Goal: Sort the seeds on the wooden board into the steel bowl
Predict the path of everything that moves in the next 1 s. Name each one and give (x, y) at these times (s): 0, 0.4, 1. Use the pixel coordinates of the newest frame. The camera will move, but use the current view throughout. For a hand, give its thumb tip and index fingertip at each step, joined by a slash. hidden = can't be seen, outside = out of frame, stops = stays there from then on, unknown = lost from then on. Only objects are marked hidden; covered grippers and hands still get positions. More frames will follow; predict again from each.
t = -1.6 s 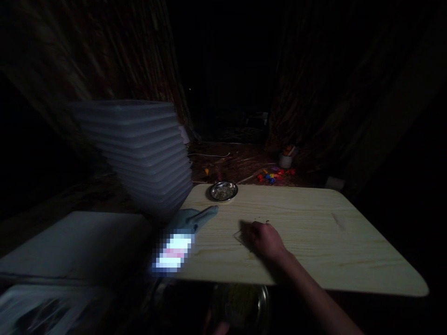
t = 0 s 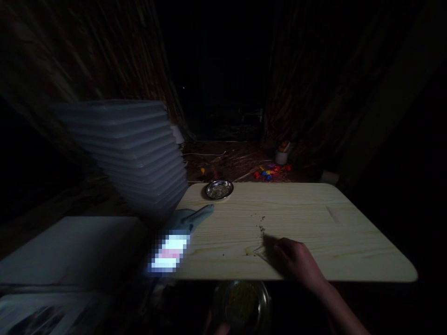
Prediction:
right hand: (277, 248)/(273, 250) (277, 245)/(274, 247) (269, 255)/(266, 258)

